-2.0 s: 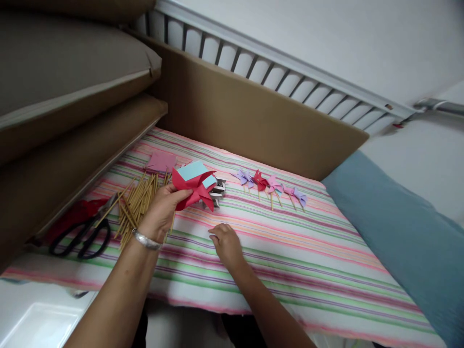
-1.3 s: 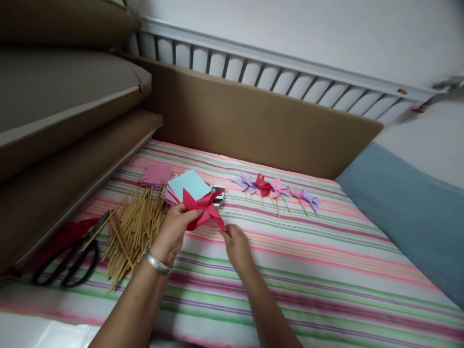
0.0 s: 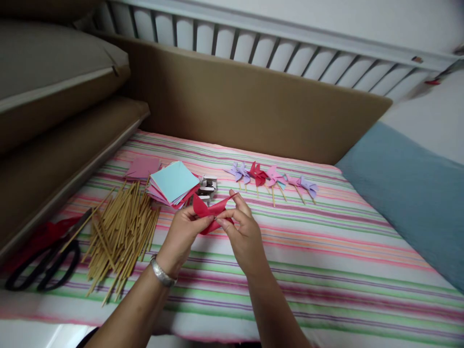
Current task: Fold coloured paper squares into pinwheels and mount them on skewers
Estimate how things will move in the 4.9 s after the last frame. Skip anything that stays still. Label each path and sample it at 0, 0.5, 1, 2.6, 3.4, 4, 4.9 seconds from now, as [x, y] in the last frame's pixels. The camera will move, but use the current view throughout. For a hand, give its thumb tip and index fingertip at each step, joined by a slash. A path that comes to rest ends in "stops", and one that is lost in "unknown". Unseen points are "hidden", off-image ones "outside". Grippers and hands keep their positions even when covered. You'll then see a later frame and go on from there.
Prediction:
red paper pinwheel: [210, 214] [213, 215] [214, 219] [45, 183] [216, 240] [223, 232] [221, 232]
wooden skewer: hidden hidden hidden hidden [227, 216] [219, 217] [217, 218]
left hand: [218, 215]/[217, 209] [219, 217]/[218, 218] [220, 221]/[219, 214] [55, 183]/[43, 173] [216, 238]/[214, 237] [213, 224]/[219, 222] [213, 222]/[216, 222]
right hand: [222, 218]/[217, 218] [220, 220]/[220, 221] [220, 221]/[223, 222] [151, 213]/[153, 218] [227, 218]/[222, 214] [222, 217]/[220, 218] [219, 219]/[216, 220]

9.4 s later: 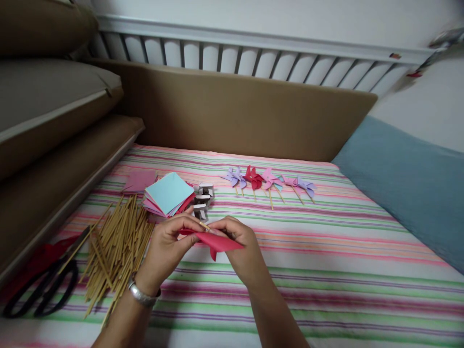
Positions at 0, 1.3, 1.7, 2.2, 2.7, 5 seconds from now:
red paper pinwheel: [213, 241] [210, 239] [208, 240] [204, 238] [203, 237] [223, 213]
wooden skewer: [207, 227] [203, 229] [208, 229] [205, 228] [204, 228] [249, 236]
left hand: [204, 232]/[205, 233] [202, 232]/[203, 236] [200, 232]/[201, 234] [199, 232]/[197, 232] [200, 233]/[197, 234] [213, 222]/[200, 193]
right hand: [211, 230]/[205, 230] [212, 232]/[203, 230] [214, 234]/[204, 229] [213, 234]/[203, 229] [213, 235]/[203, 229] [256, 242]/[254, 240]

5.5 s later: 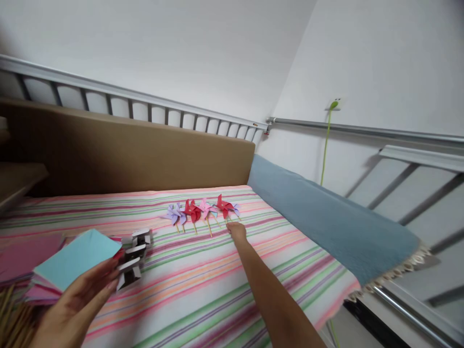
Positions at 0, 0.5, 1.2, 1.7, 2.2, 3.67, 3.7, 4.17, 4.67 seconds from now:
light blue paper square: [78, 258] [78, 258] [78, 258] [78, 263] [74, 260] [117, 274] [123, 275] [155, 272] [159, 260]
pale green paper square: hidden hidden hidden hidden hidden [116, 277] [121, 278] [132, 263] [98, 269]
right hand: [226, 221]/[227, 218] [216, 227]/[216, 228] [93, 290]/[81, 271] [92, 275]/[82, 280] [100, 264]/[91, 265] [146, 282]/[145, 270] [145, 283]/[145, 267] [157, 271]/[155, 275] [170, 258]/[169, 260]

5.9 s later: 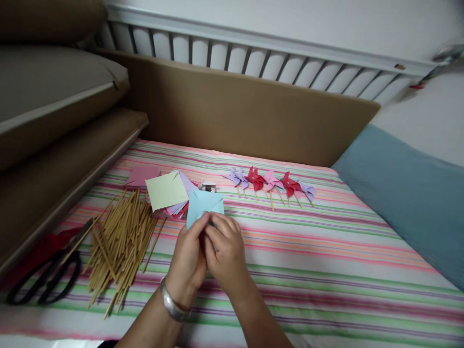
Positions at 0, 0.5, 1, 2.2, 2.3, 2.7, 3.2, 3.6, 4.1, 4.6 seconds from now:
light blue paper square: [205, 208] [201, 211] [196, 211] [208, 214] [208, 214] [204, 213] [200, 212] [207, 212] [210, 211] [211, 223]
left hand: [209, 214]/[212, 213] [190, 208]/[193, 196] [183, 207]/[190, 195] [209, 215]/[207, 209] [211, 215]/[208, 212] [203, 212]/[200, 206] [201, 212]/[198, 207] [206, 214]/[203, 209] [213, 218]/[210, 211] [213, 225]/[209, 215]

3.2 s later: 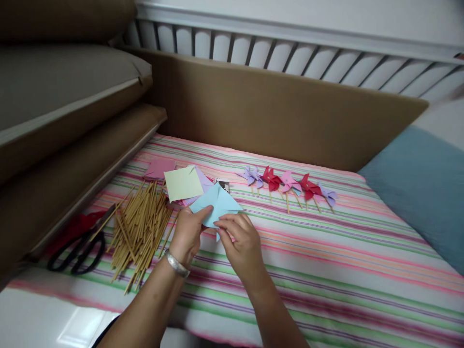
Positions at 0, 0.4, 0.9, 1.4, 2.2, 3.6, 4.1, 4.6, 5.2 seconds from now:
light blue paper square: [216, 206] [223, 207] [226, 206] [227, 218] [222, 215] [222, 215] [220, 212] [221, 216] [221, 217]
left hand: [217, 206]/[214, 201] [222, 208]/[219, 203] [229, 212]/[226, 206] [229, 219]/[224, 209] [226, 214]/[219, 205] [228, 220]/[222, 207] [224, 218]/[220, 205] [226, 218]/[220, 205] [229, 219]/[223, 208]
right hand: [221, 227]/[213, 225] [225, 220]/[225, 225] [228, 217]/[228, 222] [236, 220]/[239, 206] [236, 216]/[241, 201] [223, 225]/[228, 229] [227, 223]/[224, 229] [225, 225]/[225, 227] [228, 222]/[228, 225]

